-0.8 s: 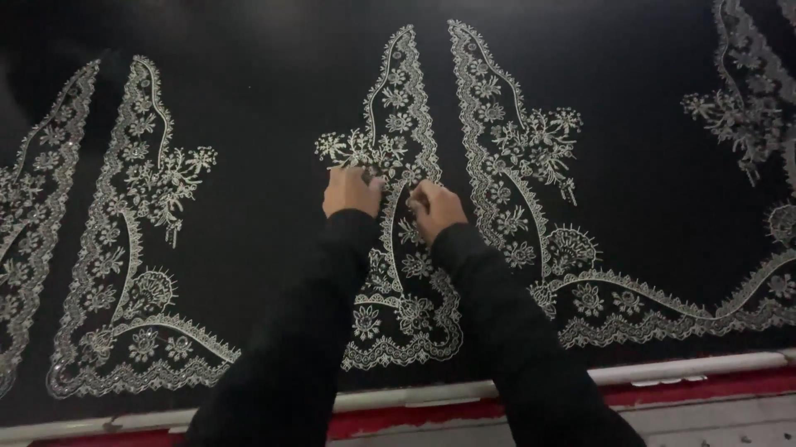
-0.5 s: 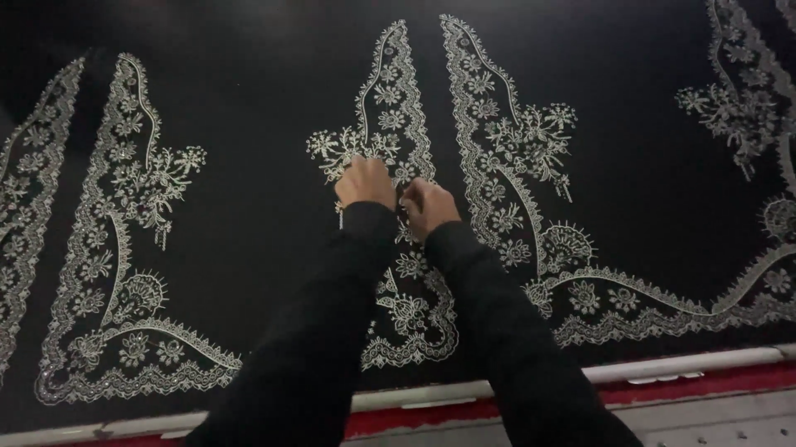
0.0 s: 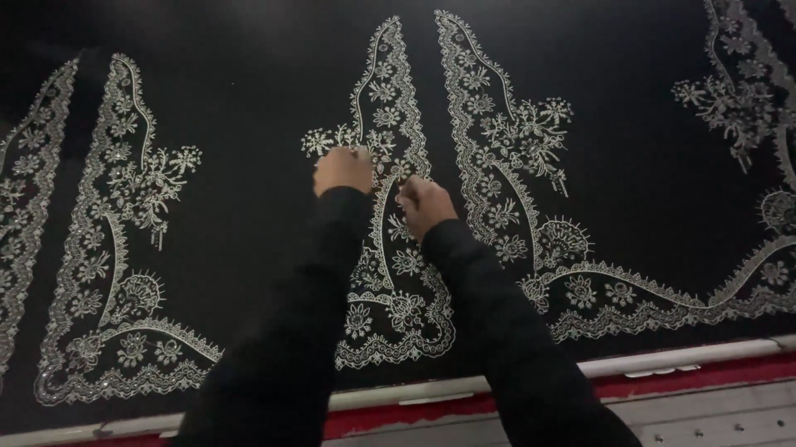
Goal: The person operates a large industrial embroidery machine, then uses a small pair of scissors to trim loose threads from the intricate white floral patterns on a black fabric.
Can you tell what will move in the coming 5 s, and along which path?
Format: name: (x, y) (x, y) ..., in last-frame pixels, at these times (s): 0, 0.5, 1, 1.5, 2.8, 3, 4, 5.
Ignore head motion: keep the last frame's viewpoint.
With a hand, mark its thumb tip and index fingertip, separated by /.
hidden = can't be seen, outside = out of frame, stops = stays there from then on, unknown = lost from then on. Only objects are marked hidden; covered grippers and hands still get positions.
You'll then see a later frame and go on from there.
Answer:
left hand: (359, 157)/(363, 169) (364, 179)/(367, 182) (368, 174)/(366, 176) (367, 172)/(362, 171) (361, 198)/(362, 191) (336, 198)/(336, 191) (365, 177)/(366, 178) (372, 195)/(366, 193)

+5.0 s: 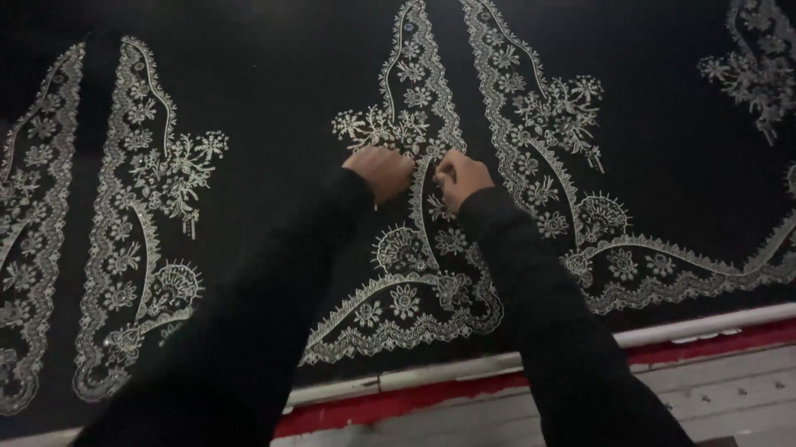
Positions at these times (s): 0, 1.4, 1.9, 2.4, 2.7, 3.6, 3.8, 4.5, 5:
small scissors: (439, 173) (375, 298) (393, 301) (437, 283) (381, 285) (382, 278) (381, 283) (390, 292) (378, 281)
left hand: (404, 179)/(397, 177) (348, 328)/(347, 324) (370, 320)/(389, 314) (400, 297)/(398, 291) (365, 291)/(368, 278) (317, 315)/(313, 283) (314, 317)/(312, 285) (315, 322)/(312, 287) (326, 325)/(314, 287)
right hand: (439, 176)/(441, 171) (385, 310)/(387, 299) (396, 300)/(396, 293) (436, 282)/(424, 279) (384, 298)/(371, 277) (390, 298)/(385, 281) (387, 294)/(391, 287) (391, 303)/(394, 295) (378, 288)/(381, 286)

